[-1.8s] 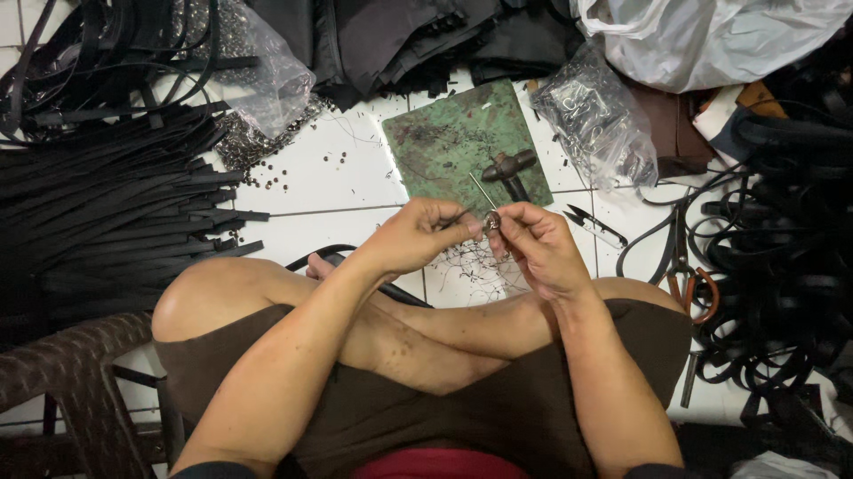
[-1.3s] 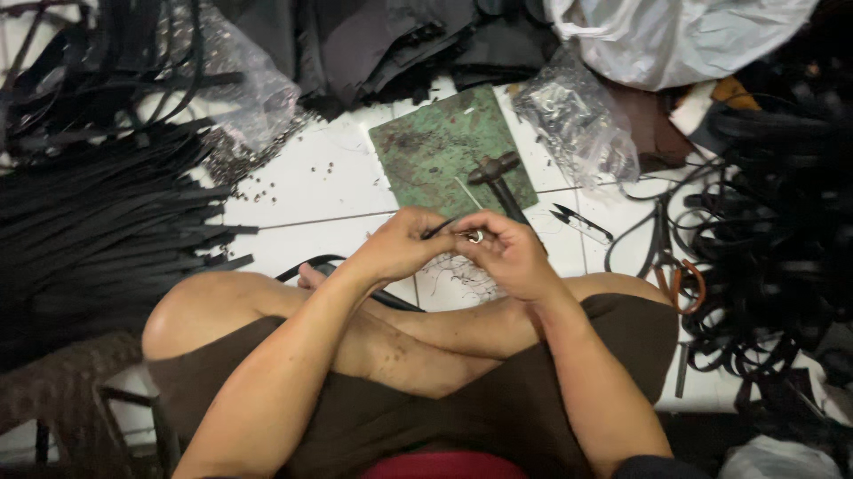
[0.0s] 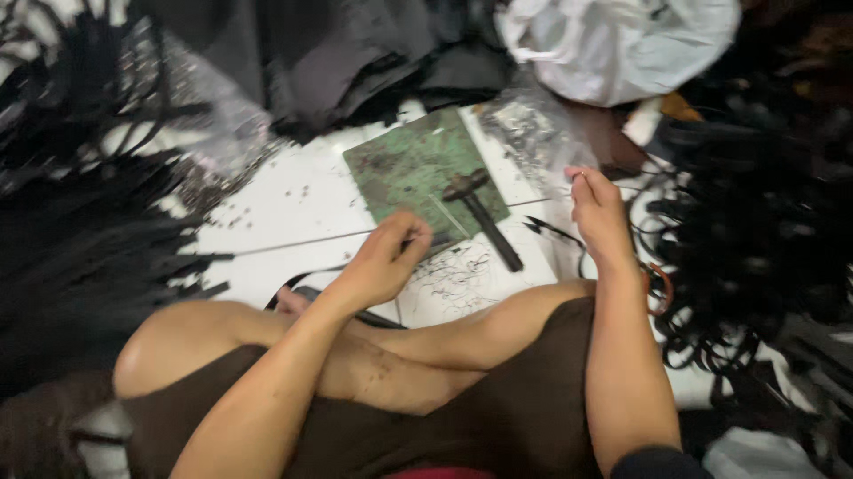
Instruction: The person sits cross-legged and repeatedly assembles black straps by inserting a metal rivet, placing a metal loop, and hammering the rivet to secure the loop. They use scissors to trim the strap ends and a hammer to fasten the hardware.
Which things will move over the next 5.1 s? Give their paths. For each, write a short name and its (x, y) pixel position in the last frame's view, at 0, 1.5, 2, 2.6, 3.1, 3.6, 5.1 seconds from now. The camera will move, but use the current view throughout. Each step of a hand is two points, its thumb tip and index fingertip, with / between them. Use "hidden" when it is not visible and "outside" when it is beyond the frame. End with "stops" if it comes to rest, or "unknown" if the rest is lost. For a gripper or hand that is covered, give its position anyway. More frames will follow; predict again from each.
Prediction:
black strap: (313, 273) (304, 290) (414, 263) (408, 266) (323, 283) (307, 278) (307, 281)
orange-handled scissors: (658, 283) (658, 283) (658, 283) (658, 283) (658, 283) (658, 283) (460, 326)
left hand: (427, 241)/(428, 234) (428, 250)/(425, 247) (425, 245)/(425, 240) (422, 235)/(428, 233) (437, 252)/(436, 237) (433, 235)/(430, 243) (438, 254)/(440, 233)
right hand: (579, 181)/(566, 175) (441, 245)/(435, 245) (429, 251)/(432, 251) (435, 246)/(441, 251) (482, 238)/(484, 220) (620, 292)/(645, 262) (467, 344)/(448, 324)

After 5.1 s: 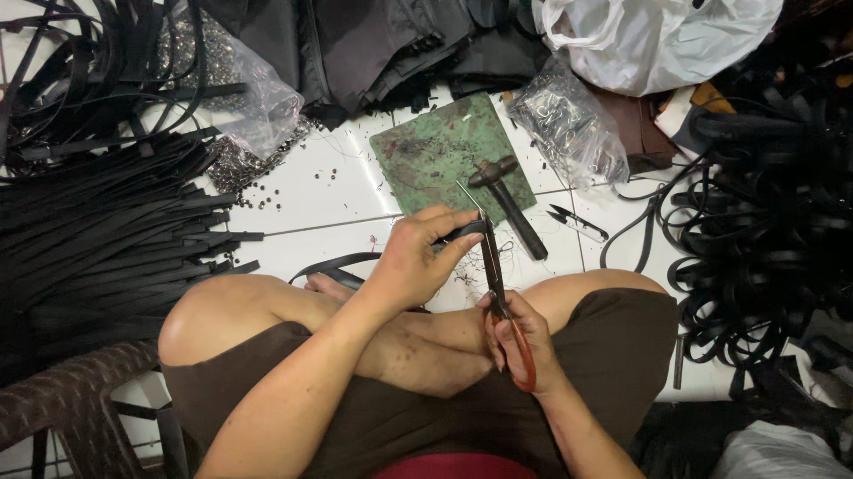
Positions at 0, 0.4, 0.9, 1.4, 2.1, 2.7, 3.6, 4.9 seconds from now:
black strap: (349, 259) (338, 262) (479, 236) (465, 223) (458, 241) (469, 241) (460, 242) (347, 228)
silver swivel clasp: hidden hidden hidden hidden hidden (483, 237) (480, 238) (445, 219)
orange-handled scissors: (501, 306) (637, 296) (666, 251) (662, 263) stops
left hand: (478, 237)/(479, 216) (469, 234)/(478, 217) (468, 243)/(485, 232) (461, 235)/(452, 212) (463, 232)/(472, 239) (463, 240)/(472, 240) (454, 241)/(465, 249) (274, 240)/(286, 230)
right hand: (502, 326)/(480, 308) (616, 279)/(627, 261) (665, 273)/(676, 258) (482, 217)/(485, 219) (467, 238)/(475, 231) (485, 240)/(484, 233) (474, 239)/(472, 236) (432, 222)/(440, 221)

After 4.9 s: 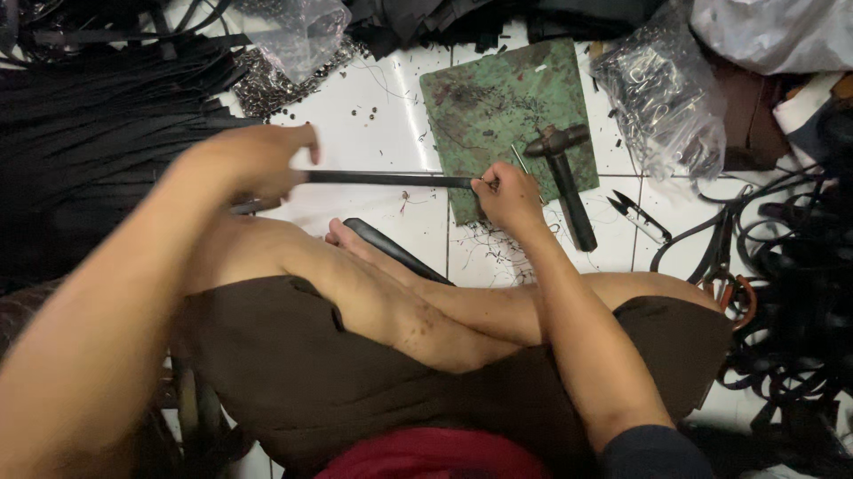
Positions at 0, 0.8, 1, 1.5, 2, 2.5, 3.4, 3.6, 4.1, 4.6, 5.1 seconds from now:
black strap: (380, 178) (372, 194) (367, 192) (373, 194) (377, 196) stops
thin metal punch: (518, 158) (518, 158) (518, 158) (518, 158) (518, 158) (518, 158) (518, 158) (518, 158) (548, 180) (509, 176) (497, 179)
left hand: (298, 182)/(313, 171) (461, 183)/(462, 182) (452, 182)/(456, 177) (455, 182)/(461, 178) (463, 184)/(465, 181) (464, 183)/(466, 182) (463, 190)/(463, 192) stops
right hand: (474, 185)/(484, 185) (478, 184)/(484, 182) (474, 184)/(482, 183) (481, 184)/(481, 186) (487, 185)/(478, 186) (493, 184)/(498, 175) (505, 180)/(502, 174) (535, 196)/(536, 181) (544, 185)/(537, 177) (515, 164)/(502, 170) (488, 173)/(485, 179)

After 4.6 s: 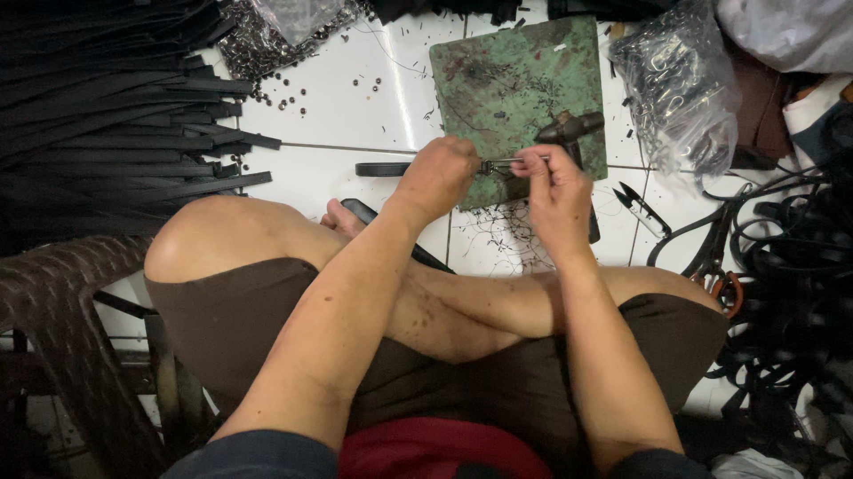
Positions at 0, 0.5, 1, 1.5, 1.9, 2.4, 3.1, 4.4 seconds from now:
thin metal punch: (517, 160) (504, 162) (504, 163) (499, 163) (496, 164) hidden hidden (478, 187)
left hand: (469, 171)/(467, 175) (468, 174)/(465, 175) (469, 175)/(466, 177) (468, 173)/(464, 176) (482, 171)/(496, 140) (505, 168)/(505, 166) (491, 169)/(492, 171) (470, 176)/(465, 159)
right hand: (533, 149)/(518, 154) (502, 157)/(497, 163) (502, 157)/(498, 163) (494, 162)/(492, 166) (490, 164)/(489, 168) (488, 173)/(482, 161) (566, 162)/(568, 173) (513, 171)/(517, 194)

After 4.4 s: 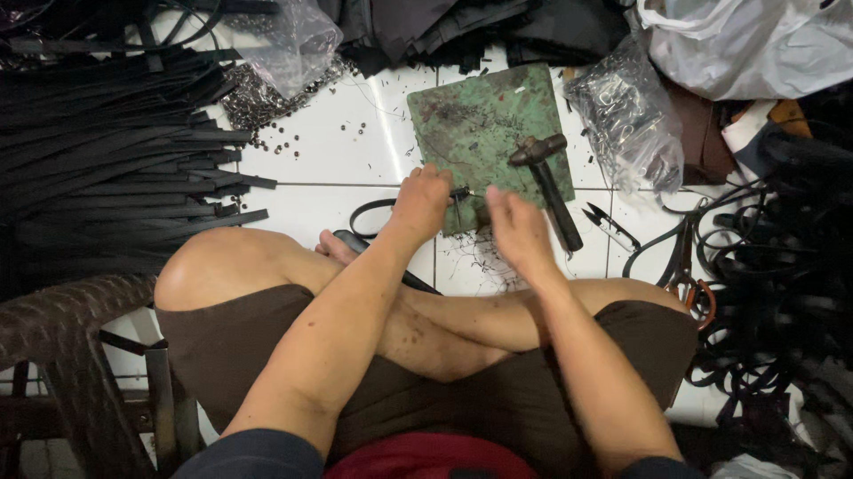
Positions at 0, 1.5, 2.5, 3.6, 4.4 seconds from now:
black strap: (371, 209) (432, 220) (295, 157) hidden hidden
silver swivel clasp: (468, 193) (446, 116) hidden hidden hidden
thin metal punch: (457, 213) (448, 262) (492, 177) (501, 184) (495, 202)
left hand: (449, 203)/(443, 189) (432, 131)/(435, 125) (229, 34)/(216, 27) (73, 131)/(97, 131) (232, 171)/(237, 161)
right hand: (483, 194)/(491, 216) (450, 277)/(447, 281) (500, 190)/(498, 179) (499, 192)/(504, 185) (481, 209)/(483, 197)

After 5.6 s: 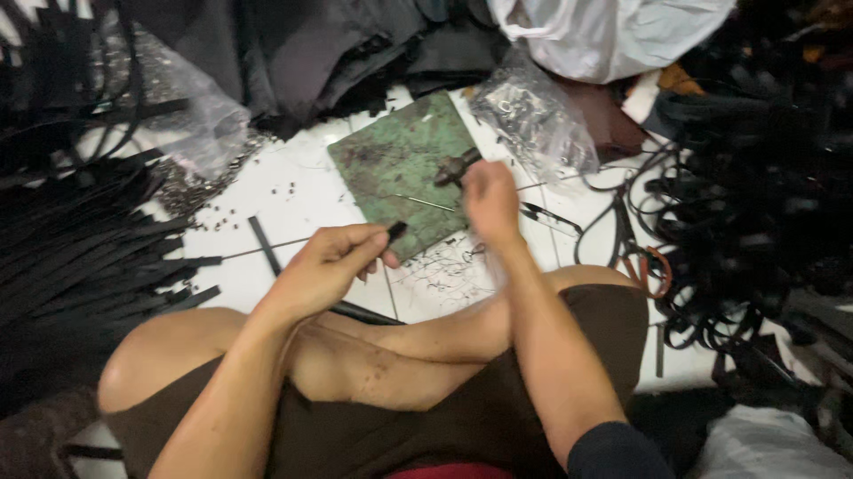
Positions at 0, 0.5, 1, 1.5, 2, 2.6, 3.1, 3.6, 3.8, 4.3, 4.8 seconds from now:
black strap: (313, 295) (288, 274) (259, 296) (259, 299) (267, 292) (270, 301) (275, 298) (292, 281) (289, 290) (271, 292) (283, 295)
silver swivel clasp: hidden hidden hidden hidden (575, 152) (431, 236) (427, 237) (420, 241) (415, 239) (401, 235) (387, 230)
left hand: (381, 239)/(398, 248) (388, 228)/(393, 217) (382, 236)/(392, 230) (385, 236)/(395, 234) (393, 231)/(396, 241) (409, 247)/(418, 247) (408, 247)/(414, 249) (406, 249)/(421, 224) (411, 239)/(425, 251) (403, 239)/(403, 229) (404, 242)/(404, 210)
right hand: (473, 181)/(470, 174) (557, 161)/(557, 160) (563, 163)/(563, 157) (557, 165)/(559, 162) (578, 150)/(582, 143) (444, 230)/(447, 226) (437, 240)/(441, 237) (421, 241)/(422, 232) (418, 248)/(417, 240) (535, 203)/(542, 191) (460, 235)/(455, 209)

